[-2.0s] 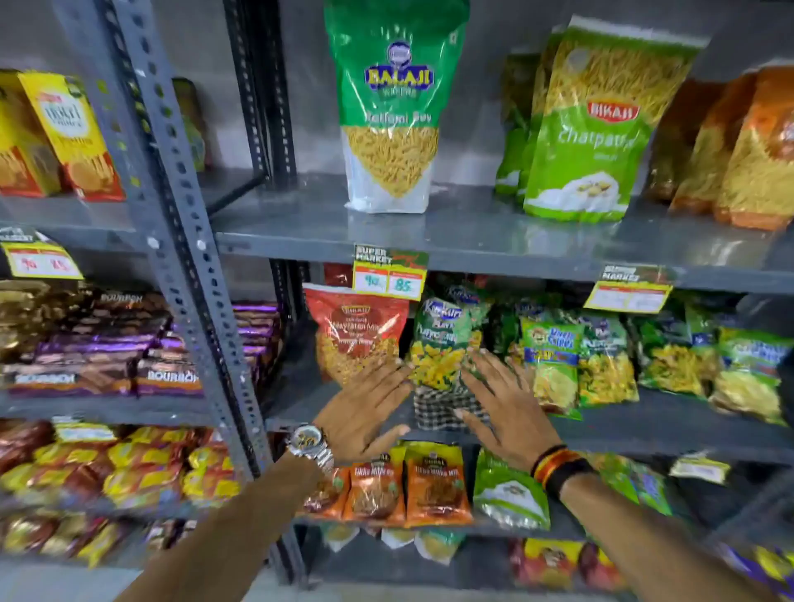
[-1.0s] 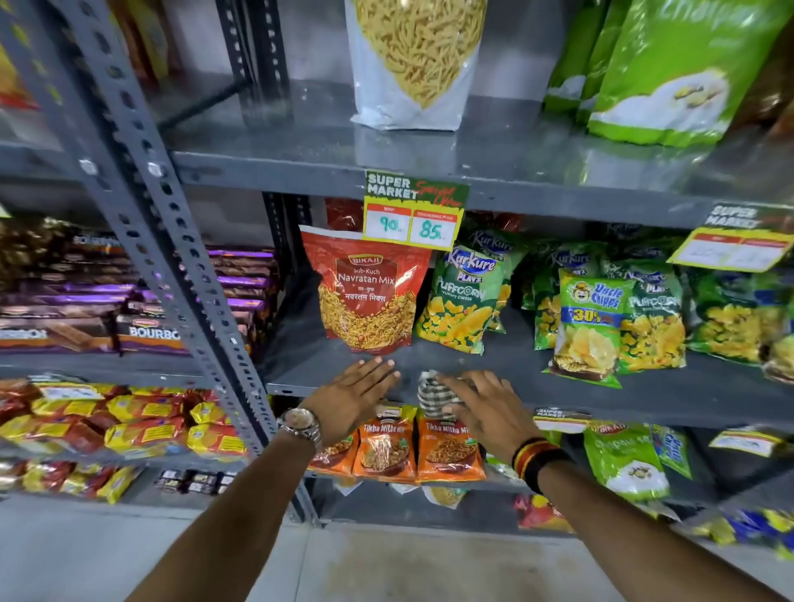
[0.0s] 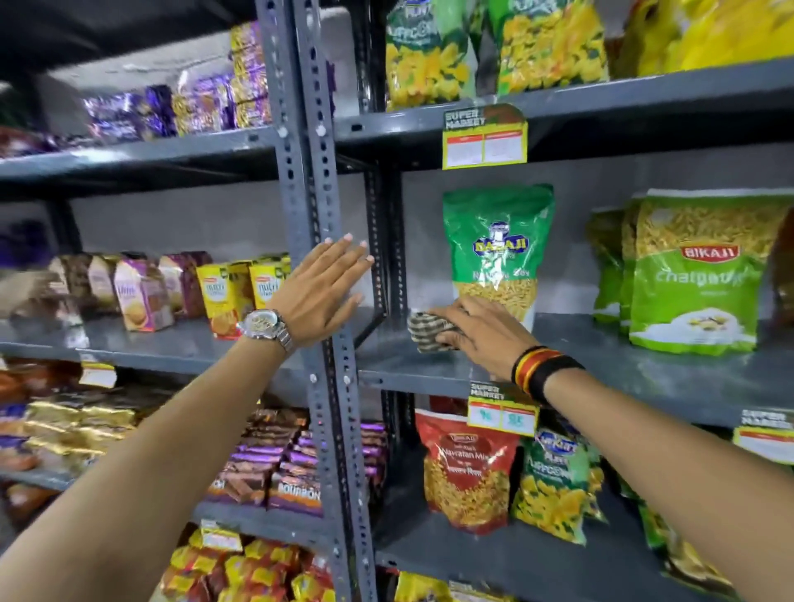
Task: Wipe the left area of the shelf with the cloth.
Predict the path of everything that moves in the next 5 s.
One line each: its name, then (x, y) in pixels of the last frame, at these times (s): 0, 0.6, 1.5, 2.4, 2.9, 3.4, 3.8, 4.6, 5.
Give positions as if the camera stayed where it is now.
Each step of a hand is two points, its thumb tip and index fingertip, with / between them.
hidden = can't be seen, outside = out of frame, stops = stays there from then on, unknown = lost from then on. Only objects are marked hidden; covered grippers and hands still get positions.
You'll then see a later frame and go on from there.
checkered cloth: (431, 330) (391, 297) (393, 320) (388, 344) (392, 346) (410, 345) (429, 356) (406, 294) (409, 306)
right hand: (444, 334)/(436, 309) (399, 296)/(400, 288) (383, 318)/(379, 314) (390, 340)/(382, 334) (398, 344)/(388, 337) (414, 344)/(405, 336) (436, 354)/(423, 345) (409, 296)/(403, 290) (409, 309)/(410, 303)

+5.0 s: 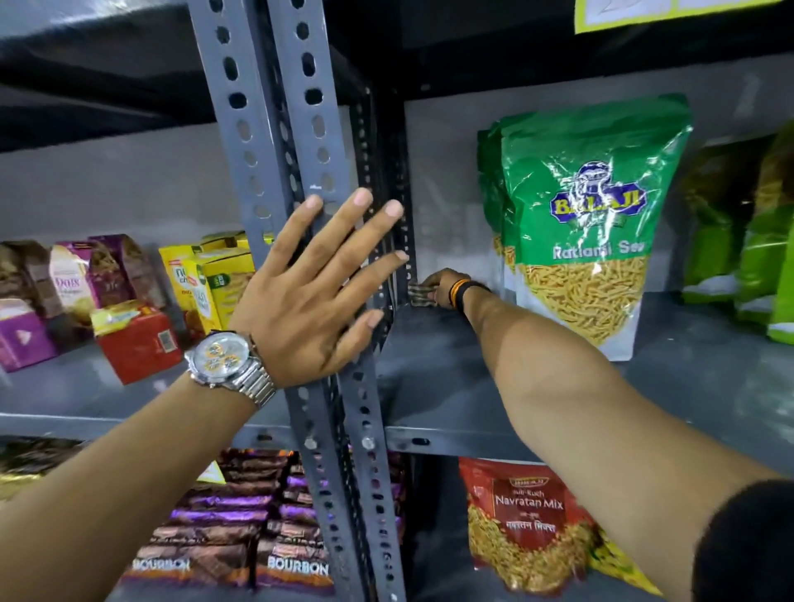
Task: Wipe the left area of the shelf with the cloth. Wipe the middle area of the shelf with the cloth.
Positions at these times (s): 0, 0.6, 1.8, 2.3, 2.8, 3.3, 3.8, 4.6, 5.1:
checkered cloth: (423, 294) (462, 342) (574, 387) (618, 369) (701, 365) (757, 394) outside (608, 287) (676, 344)
left hand: (375, 296)/(391, 234) (377, 294)/(391, 234) (391, 314)/(390, 244) (600, 459)/(566, 394) (602, 453)/(566, 395) (615, 460)/(569, 394) (724, 467)/(708, 388) (684, 453)/(698, 390) (683, 455)/(691, 391)
right hand: (425, 299)/(423, 290) (466, 349)/(446, 331) (589, 390)/(563, 371) (630, 373)/(604, 354) (718, 370)/(685, 346) (779, 404)/(735, 378) outside (611, 290)/(595, 281) (693, 346)/(666, 330)

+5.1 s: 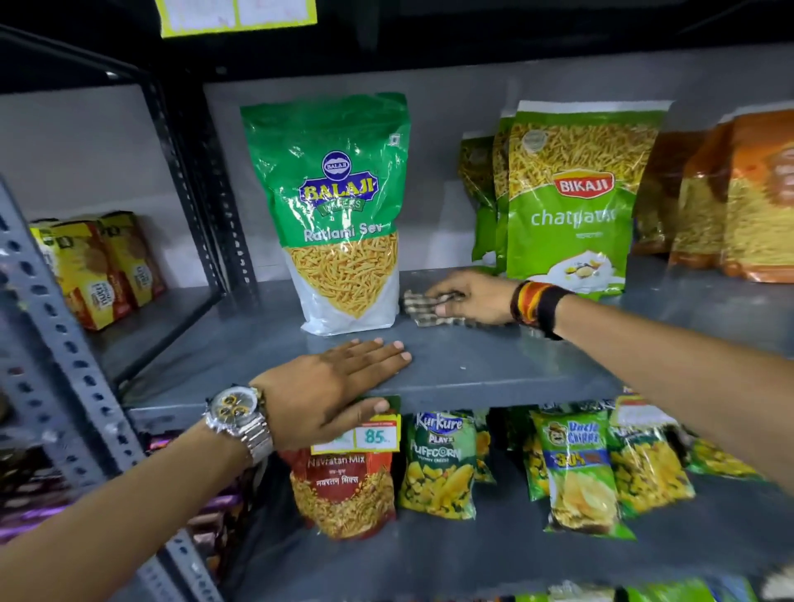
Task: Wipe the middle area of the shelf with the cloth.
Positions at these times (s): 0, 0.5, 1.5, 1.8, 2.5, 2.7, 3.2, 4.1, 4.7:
checkered cloth: (432, 310) (433, 336) (542, 335) (542, 310) (628, 313) (623, 349) (631, 302) (658, 298) (692, 294)
left hand: (381, 401)/(403, 349) (381, 401)/(384, 342) (399, 400)/(396, 342) (528, 383)/(501, 332) (531, 382)/(506, 329) (534, 385)/(507, 333) (590, 384)/(563, 330) (601, 382)/(563, 330) (681, 372)/(634, 321)
right hand: (438, 311)/(429, 299) (447, 337)/(431, 327) (554, 333)/(530, 317) (552, 309)/(534, 295) (634, 310)/(614, 294) (643, 354)/(613, 336) (644, 304)/(625, 293) (667, 295)/(646, 281) (705, 290)/(679, 277)

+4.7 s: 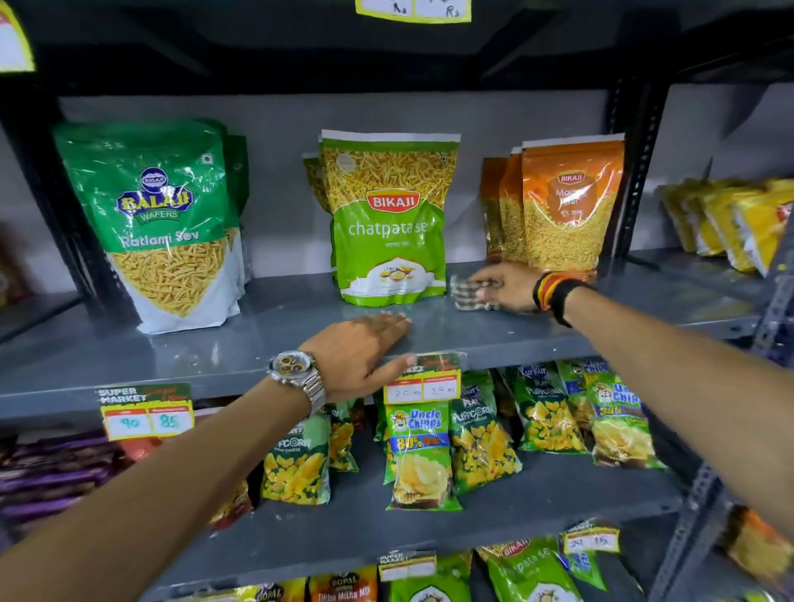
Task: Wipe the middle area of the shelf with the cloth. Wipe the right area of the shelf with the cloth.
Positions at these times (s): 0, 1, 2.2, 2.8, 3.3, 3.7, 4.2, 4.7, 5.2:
checkered cloth: (474, 294) (470, 252) (501, 279) (521, 297) (499, 305) (590, 258) (554, 281) (609, 283) (652, 279)
left hand: (412, 355)/(408, 316) (475, 349)/(475, 311) (480, 353)/(468, 313) (480, 350)/(462, 312) (481, 351)/(464, 312) (500, 349)/(474, 311) (565, 338)/(531, 300) (570, 338)/(535, 301) (576, 338)/(534, 301)
right hand: (478, 291)/(469, 280) (480, 252)/(468, 244) (507, 281)/(491, 269) (531, 296)/(512, 289) (511, 305)/(492, 293) (598, 256)/(579, 245) (565, 281)/(551, 272) (624, 284)/(599, 276) (664, 281)/(640, 266)

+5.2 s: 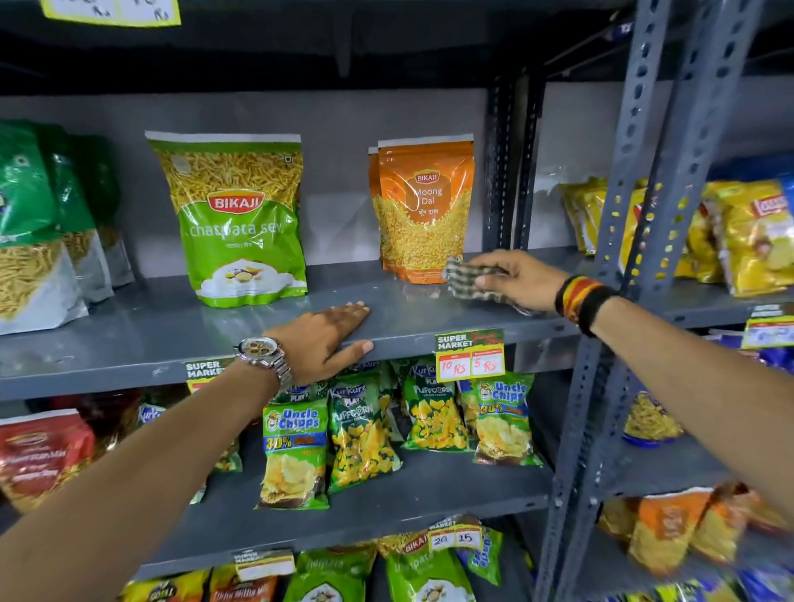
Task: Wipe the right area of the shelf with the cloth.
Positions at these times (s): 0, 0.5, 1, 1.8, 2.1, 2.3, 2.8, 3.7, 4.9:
checkered cloth: (473, 281) (486, 274) (494, 247) (471, 257) (481, 268) (484, 281) (499, 283) (393, 319) (439, 458)
left hand: (371, 341)/(366, 302) (398, 343)/(394, 299) (455, 337)/(456, 294) (459, 336)/(457, 296) (457, 338)/(456, 294) (442, 339)/(436, 297) (351, 354)/(356, 308) (347, 355)/(349, 306) (383, 496)/(384, 462)
right hand: (478, 282)/(466, 267) (492, 273)/(481, 259) (505, 245)/(501, 239) (474, 260)/(463, 255) (489, 273)/(483, 261) (490, 285)/(482, 274) (507, 290)/(508, 280) (400, 317)/(389, 305) (448, 455)/(431, 449)

